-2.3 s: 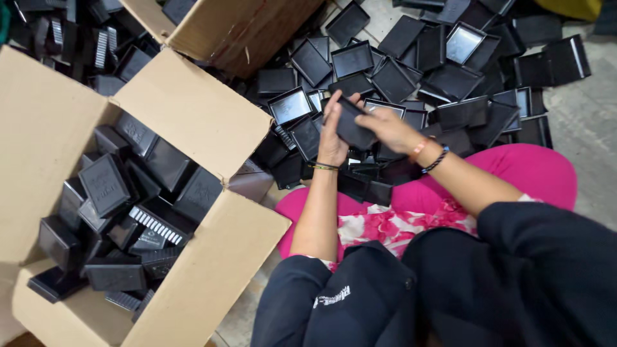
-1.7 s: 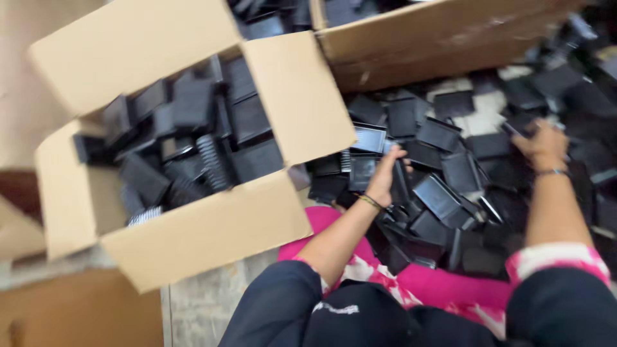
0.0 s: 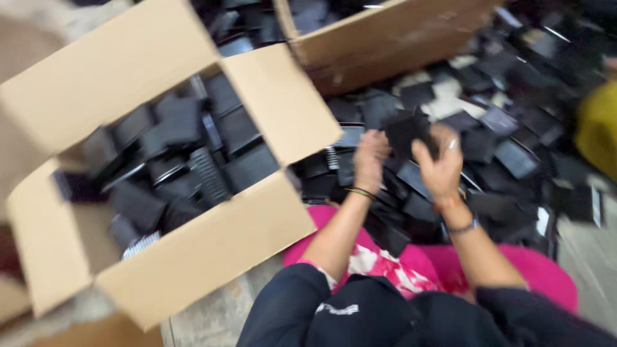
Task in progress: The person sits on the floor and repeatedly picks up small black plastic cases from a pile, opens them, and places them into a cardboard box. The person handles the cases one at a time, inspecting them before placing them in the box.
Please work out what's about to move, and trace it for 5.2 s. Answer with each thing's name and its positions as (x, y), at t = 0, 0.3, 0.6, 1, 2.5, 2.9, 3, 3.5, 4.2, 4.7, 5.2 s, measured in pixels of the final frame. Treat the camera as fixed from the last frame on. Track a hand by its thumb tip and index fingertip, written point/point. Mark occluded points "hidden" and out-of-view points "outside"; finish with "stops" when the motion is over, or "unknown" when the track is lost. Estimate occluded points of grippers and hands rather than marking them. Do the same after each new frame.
black plastic case: hidden hidden (391, 146) (405, 135) (389, 172) (393, 168) (414, 128) hidden hidden hidden hidden
black plastic case lid: hidden hidden hidden hidden hidden hidden hidden hidden (438, 158) (433, 148) (380, 166)
left hand: (368, 137)/(380, 133) (344, 142)/(364, 145) (347, 144)/(366, 148) (358, 148)/(367, 142) (381, 146)/(384, 137) (389, 154)/(390, 138) (366, 144)/(376, 136) (349, 148)/(364, 150) (347, 145)/(357, 141) (348, 145)/(364, 146) (352, 144)/(368, 140)

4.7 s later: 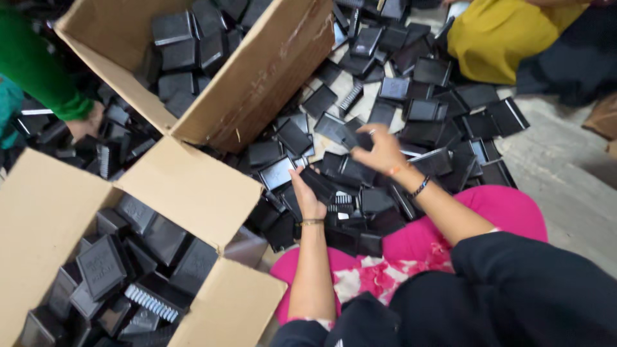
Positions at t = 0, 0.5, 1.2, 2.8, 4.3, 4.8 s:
black plastic case: (318, 185) (317, 181) (324, 157) hidden hidden hidden
black plastic case lid: (358, 137) (326, 176) hidden hidden hidden hidden
black plastic case: hidden hidden hidden hidden (316, 184) (331, 182)
left hand: (290, 173)/(305, 165) (291, 172)/(304, 159) (323, 166)/(317, 159) (296, 173)/(319, 166) (303, 171)/(301, 161) (312, 165)/(316, 158)
right hand: (352, 152)/(358, 132) (326, 191)/(324, 171) (340, 164)/(334, 160) unknown

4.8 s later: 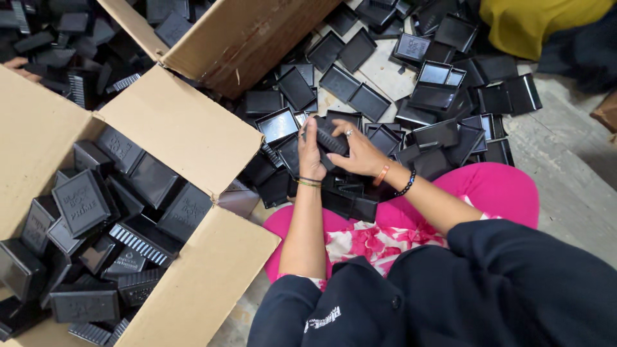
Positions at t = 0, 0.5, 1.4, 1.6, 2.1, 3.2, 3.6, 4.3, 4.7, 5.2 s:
black plastic case: hidden (344, 124) (344, 124) (344, 124) (339, 142) (313, 151) (329, 148) hidden hidden hidden
black plastic case: hidden hidden hidden hidden hidden hidden hidden (342, 123) (342, 123) (317, 148)
left hand: (311, 122)/(316, 116) (290, 124)/(309, 114) (277, 130)/(307, 123) (285, 127)/(312, 122) (328, 123)/(346, 130) (283, 127)/(303, 121) (314, 128)/(317, 118) (286, 124)/(305, 115) (293, 128)/(307, 124) (305, 134)/(304, 117)
right hand: (334, 151)/(339, 131) (326, 166)/(325, 135) (337, 85)/(354, 59) (332, 105)/(345, 86) (350, 167)/(352, 160) (332, 155)/(339, 130) (326, 165)/(330, 139) unknown

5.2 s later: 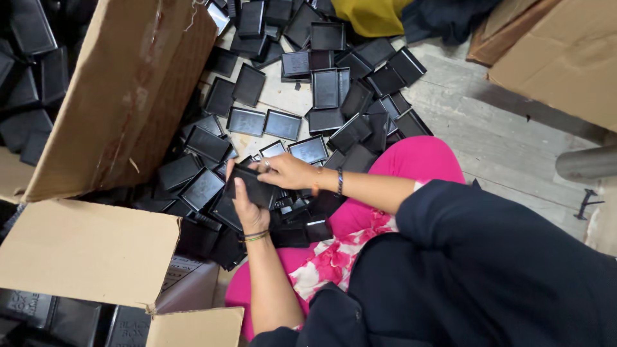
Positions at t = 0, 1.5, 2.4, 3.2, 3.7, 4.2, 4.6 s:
black plastic case: (253, 188) (263, 197) (266, 196) (256, 189) (253, 191) hidden hidden
black plastic case lid: hidden hidden (259, 169) (260, 186) hidden hidden hidden
black plastic case: (325, 89) (325, 89) (325, 89) (325, 89) (325, 89) (325, 89) (313, 96)
left hand: (234, 181)/(228, 164) (239, 181)/(241, 177) (236, 179)/(247, 171) (221, 190)/(235, 172) (247, 185)/(229, 166) (215, 189)/(230, 173) (230, 181)/(242, 172)
right hand: (260, 168)/(263, 165) (306, 115)/(304, 114) (265, 194)/(261, 155) (264, 210)/(253, 179) (262, 186)/(255, 183) (59, 74)/(35, 31) (318, 98)/(323, 83)

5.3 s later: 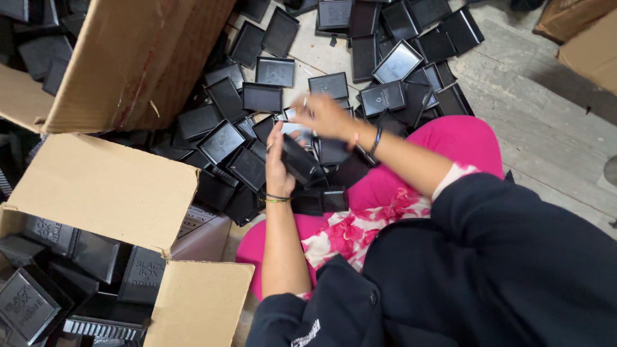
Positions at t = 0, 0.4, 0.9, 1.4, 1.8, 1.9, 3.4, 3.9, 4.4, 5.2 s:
black plastic case: (301, 160) (293, 160) (291, 160) (266, 148) (302, 146) (297, 147) (290, 139) hidden hidden hidden
black plastic case lid: hidden (330, 21) (298, 50) (315, 93) (313, 113) (302, 119) hidden hidden hidden hidden
black plastic case: hidden hidden hidden hidden hidden hidden hidden (273, 135) (285, 143) (288, 154)
left hand: (277, 136)/(283, 124) (280, 151)/(277, 145) (274, 138)/(274, 133) (284, 131)/(254, 130) (291, 122)/(302, 126) (297, 123)/(304, 125) (299, 116)/(298, 106) (223, 130)/(246, 116) (256, 119)/(256, 112) (263, 131)/(271, 129)
right hand: (291, 119)/(292, 108) (326, 45)/outside (296, 75)/(287, 27) (309, 118)/(312, 87) (311, 116)/(306, 102) (306, 125)/(298, 112) (317, 121)/(315, 106) unknown

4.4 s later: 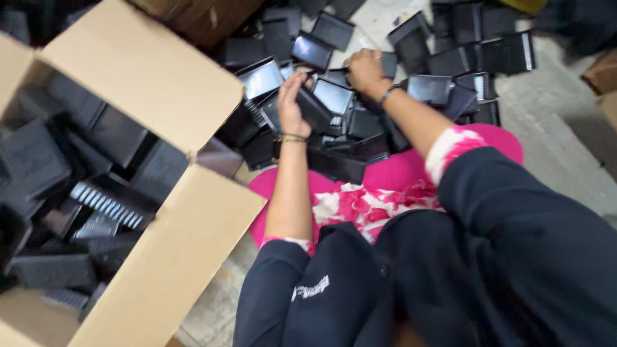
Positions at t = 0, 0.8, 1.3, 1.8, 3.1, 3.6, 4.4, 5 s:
black plastic case: (313, 109) (312, 121) (316, 115) (305, 122) (306, 95) (304, 100) (323, 111) (284, 73)
black plastic case lid: hidden (452, 22) (401, 33) (350, 45) (351, 91) (352, 78) (354, 56) (326, 74)
left hand: (295, 75)/(296, 69) (296, 91)/(303, 92) (308, 74)/(314, 78) (298, 66)/(314, 75) (318, 83)/(299, 83) (287, 57)/(290, 54) (324, 63)/(341, 79) (292, 53)/(275, 60)
right hand: (338, 72)/(340, 62) (427, 35)/(458, 13) unknown

